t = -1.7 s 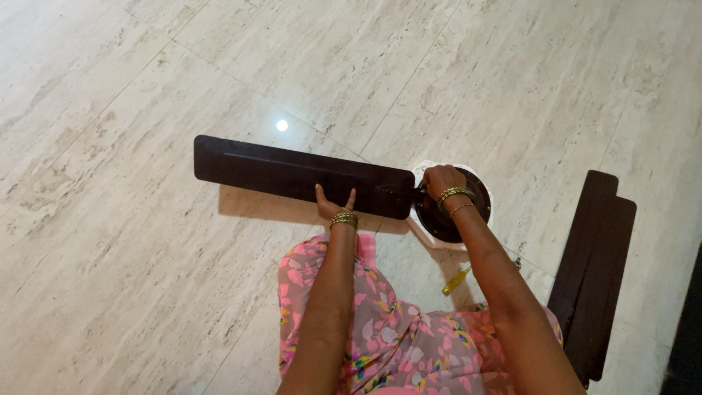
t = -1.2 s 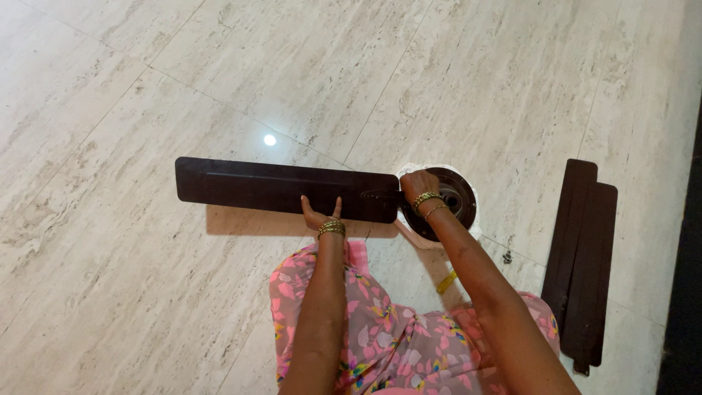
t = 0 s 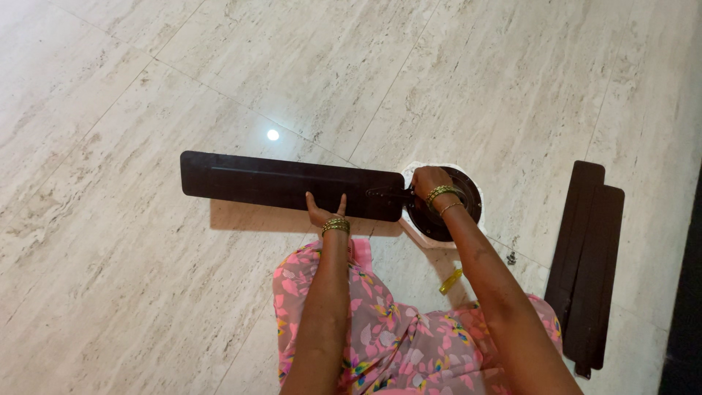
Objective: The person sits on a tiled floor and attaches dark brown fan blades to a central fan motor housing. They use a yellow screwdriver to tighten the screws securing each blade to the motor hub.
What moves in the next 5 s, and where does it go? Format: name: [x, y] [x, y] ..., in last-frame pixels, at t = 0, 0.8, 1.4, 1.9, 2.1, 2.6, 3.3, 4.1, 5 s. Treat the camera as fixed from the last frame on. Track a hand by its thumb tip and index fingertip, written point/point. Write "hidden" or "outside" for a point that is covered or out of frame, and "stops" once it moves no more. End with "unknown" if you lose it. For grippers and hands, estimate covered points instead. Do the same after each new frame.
right hand: [416, 184]/[416, 185] [412, 198]/[411, 201] [414, 196]/[415, 202] [413, 198]/[415, 204] [414, 200]/[416, 205] [411, 199]/[412, 202] [410, 200]/[410, 201] stops

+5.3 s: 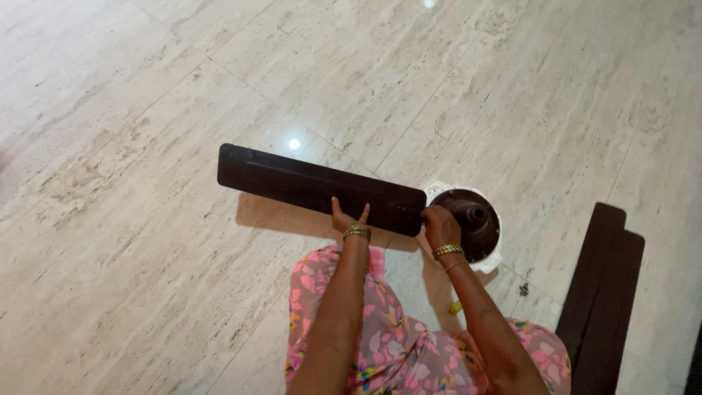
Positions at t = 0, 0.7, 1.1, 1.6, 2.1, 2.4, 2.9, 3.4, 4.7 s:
right hand: [430, 217]/[424, 214] [431, 224]/[436, 223] [429, 224]/[435, 227] [430, 240]/[432, 238] [436, 225]/[434, 222] [435, 221]/[432, 223] stops

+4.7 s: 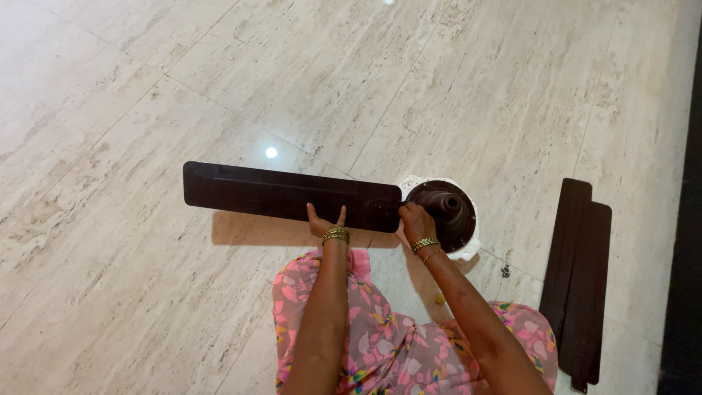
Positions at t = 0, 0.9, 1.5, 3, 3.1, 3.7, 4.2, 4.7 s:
right hand: [407, 216]/[401, 215] [406, 211]/[406, 215] [407, 210]/[407, 213] [408, 209]/[411, 214] [407, 208]/[410, 214] [420, 230]/[420, 231] [408, 199]/[409, 201] [414, 199]/[415, 204]

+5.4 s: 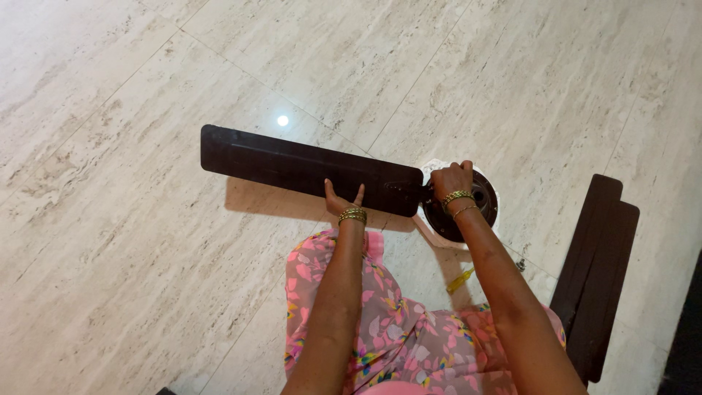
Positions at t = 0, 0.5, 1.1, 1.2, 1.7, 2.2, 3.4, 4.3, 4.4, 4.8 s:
dark brown fan blade: [311, 170] [311, 170] [311, 169] [312, 170] [312, 172] [314, 176] [324, 173] [329, 202] [328, 202] [321, 192]
left hand: [325, 179]/[329, 178] [325, 179]/[328, 178] [325, 180]/[328, 177] [325, 180]/[328, 177] [323, 181]/[324, 178] [322, 183]/[324, 181] [358, 173]/[340, 180] [474, 199]/[452, 173] [476, 204]/[454, 178] [460, 224]/[440, 199]
right hand: [435, 185]/[436, 188] [436, 185]/[439, 188] [437, 185]/[435, 191] [437, 183]/[436, 190] [436, 182]/[436, 190] [443, 177]/[438, 178] [479, 287]/[480, 281] [462, 280]/[465, 273] [447, 280]/[449, 270] [404, 313]/[406, 287]

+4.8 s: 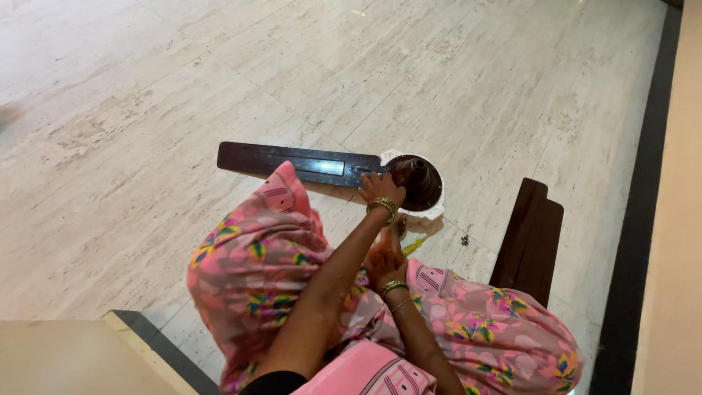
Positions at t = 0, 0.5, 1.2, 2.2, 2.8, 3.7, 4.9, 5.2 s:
dark brown fan blade: [301, 165] [306, 171] [298, 165] [296, 183] [289, 184] [285, 179] stops
left hand: [402, 190]/[388, 176] [382, 194]/[372, 182] [342, 211]/[347, 170] [329, 212]/[356, 178] [330, 211]/[354, 175] [328, 210]/[354, 175] [329, 206]/[353, 170] [327, 204]/[349, 167]
right hand: [365, 281]/[367, 260] [344, 313]/[339, 298] [354, 305]/[352, 298] [351, 224]/[352, 214] [369, 231]/[366, 228] [364, 229]/[375, 223] [370, 218]/[373, 211] [376, 200]/[378, 195]

